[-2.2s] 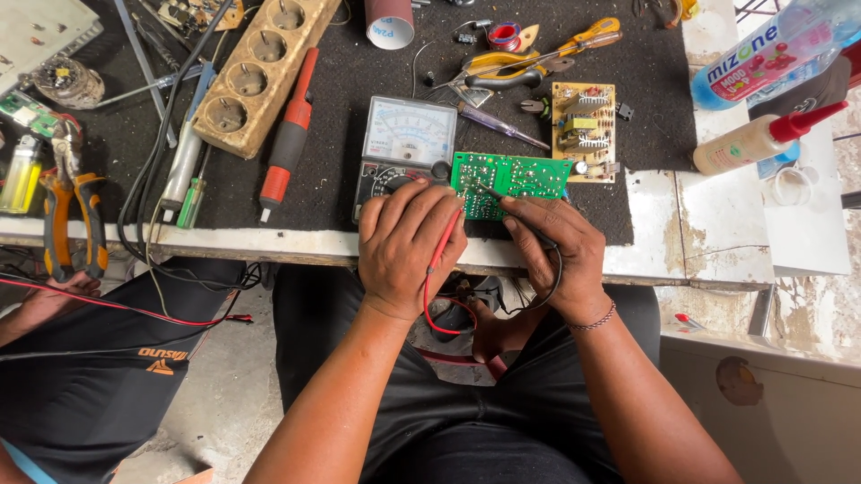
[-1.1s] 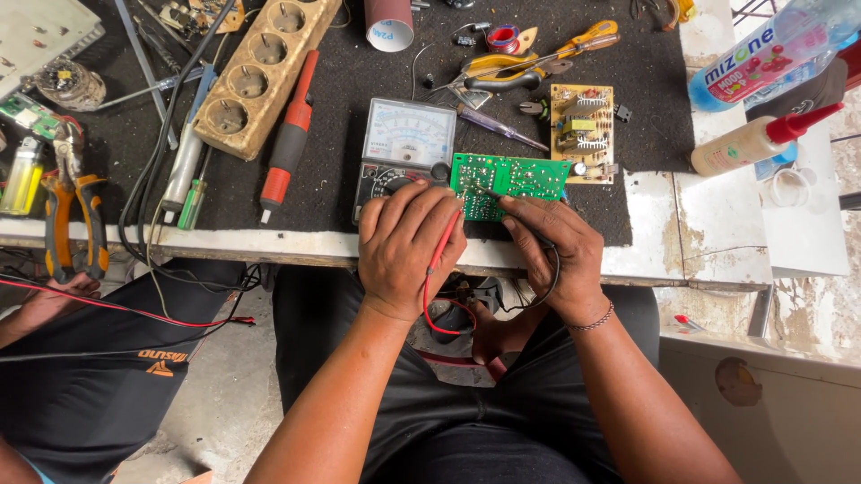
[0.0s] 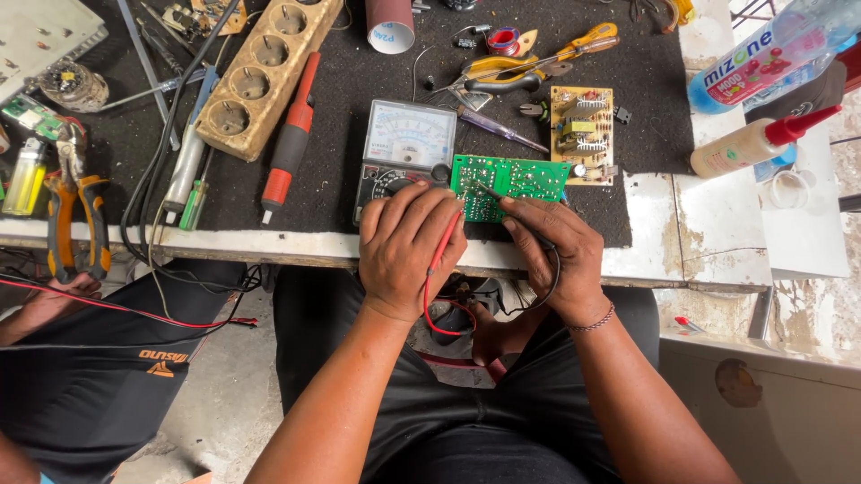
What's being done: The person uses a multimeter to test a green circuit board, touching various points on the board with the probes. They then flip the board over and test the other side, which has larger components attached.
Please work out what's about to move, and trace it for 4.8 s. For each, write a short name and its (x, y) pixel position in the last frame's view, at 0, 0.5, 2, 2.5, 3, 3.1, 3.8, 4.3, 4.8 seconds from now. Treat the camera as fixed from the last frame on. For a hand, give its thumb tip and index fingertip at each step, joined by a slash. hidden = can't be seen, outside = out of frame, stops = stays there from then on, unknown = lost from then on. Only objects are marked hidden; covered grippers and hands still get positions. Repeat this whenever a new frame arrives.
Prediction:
red multimeter probe: (443, 243) (444, 243) (524, 294) (539, 282) (568, 276) (600, 267) (714, 364) (576, 202) (553, 203)
black multimeter probe: (521, 221) (519, 220) (540, 334) (513, 323) (501, 315) (478, 304) (399, 221) (438, 228) (438, 234)
left hand: (458, 209)/(460, 198) (458, 210)/(460, 198) (500, 285)/(537, 258) (502, 324)/(522, 286) (449, 325)/(503, 292) (430, 311)/(471, 285) (413, 212)/(426, 189) (461, 218)/(463, 198) (457, 223)/(460, 207)
right hand: (509, 220)/(504, 206) (509, 221)/(502, 207) (527, 321)/(506, 256) (526, 303)/(506, 311) (555, 293)/(535, 306) (580, 283)/(554, 271) (731, 362)/(681, 308) (522, 210)/(556, 171) (501, 210)/(533, 171)

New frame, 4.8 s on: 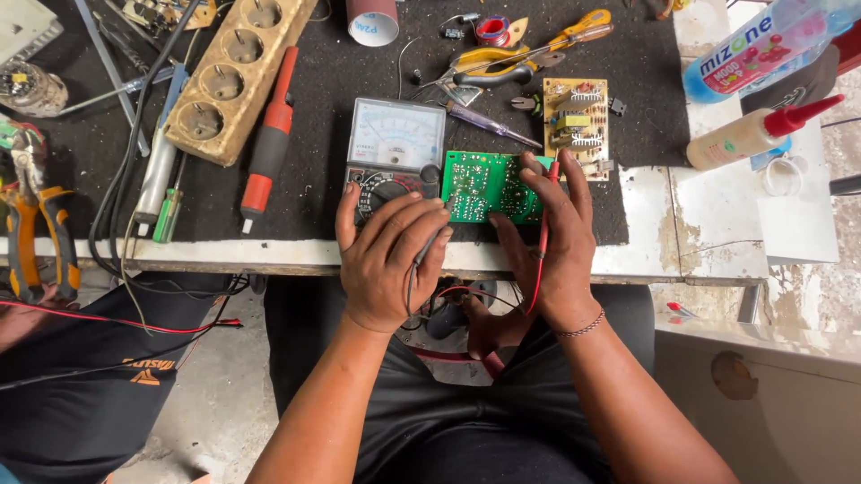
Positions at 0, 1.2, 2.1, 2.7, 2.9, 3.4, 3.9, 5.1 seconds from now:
red multimeter probe: (549, 204) (543, 210) (524, 213) stops
right hand: (495, 212)/(527, 172) (526, 209)/(521, 177) (503, 207)/(501, 191) stops

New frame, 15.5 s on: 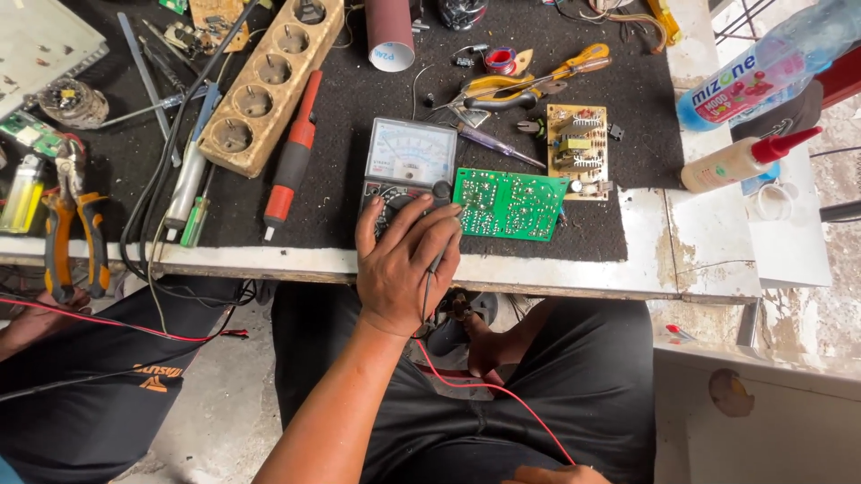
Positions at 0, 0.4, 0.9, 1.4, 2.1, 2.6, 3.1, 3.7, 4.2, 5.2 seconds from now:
red multimeter probe: hidden (537, 443) (583, 226) (536, 242) (530, 239) (530, 239) (533, 239) (531, 241) (533, 238) (539, 232)
right hand: outside (517, 466)/(514, 456) (567, 223)/(556, 201) (514, 240)/(510, 225) (511, 238)/(506, 223) (513, 236)/(507, 222) (516, 237)/(509, 222) (515, 237)/(507, 225) (513, 237)/(507, 219) (521, 230)/(516, 214)

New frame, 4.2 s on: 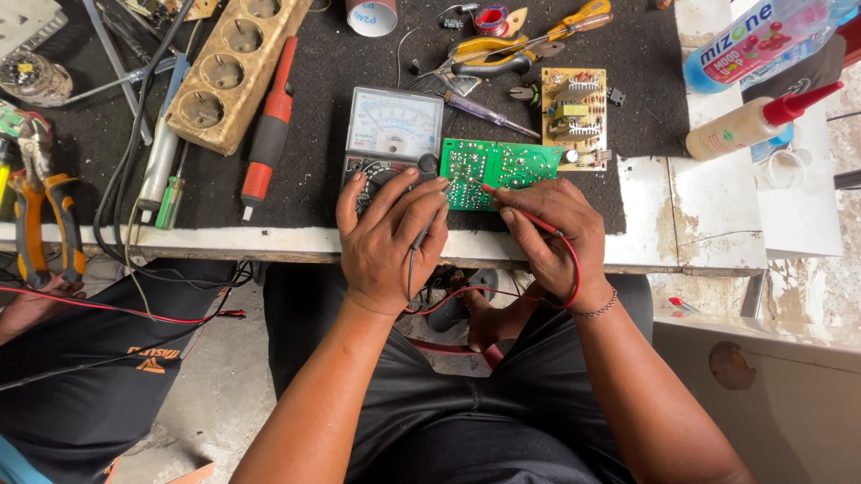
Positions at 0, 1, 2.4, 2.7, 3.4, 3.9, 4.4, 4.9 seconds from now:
red multimeter probe: (523, 212) (530, 206) (532, 204) (530, 205) (542, 194) (536, 201) stops
right hand: (502, 211)/(496, 193) (511, 204)/(505, 187) (510, 202)/(506, 182) (509, 202)/(505, 182) (523, 188)/(523, 167) (516, 193)/(515, 173) stops

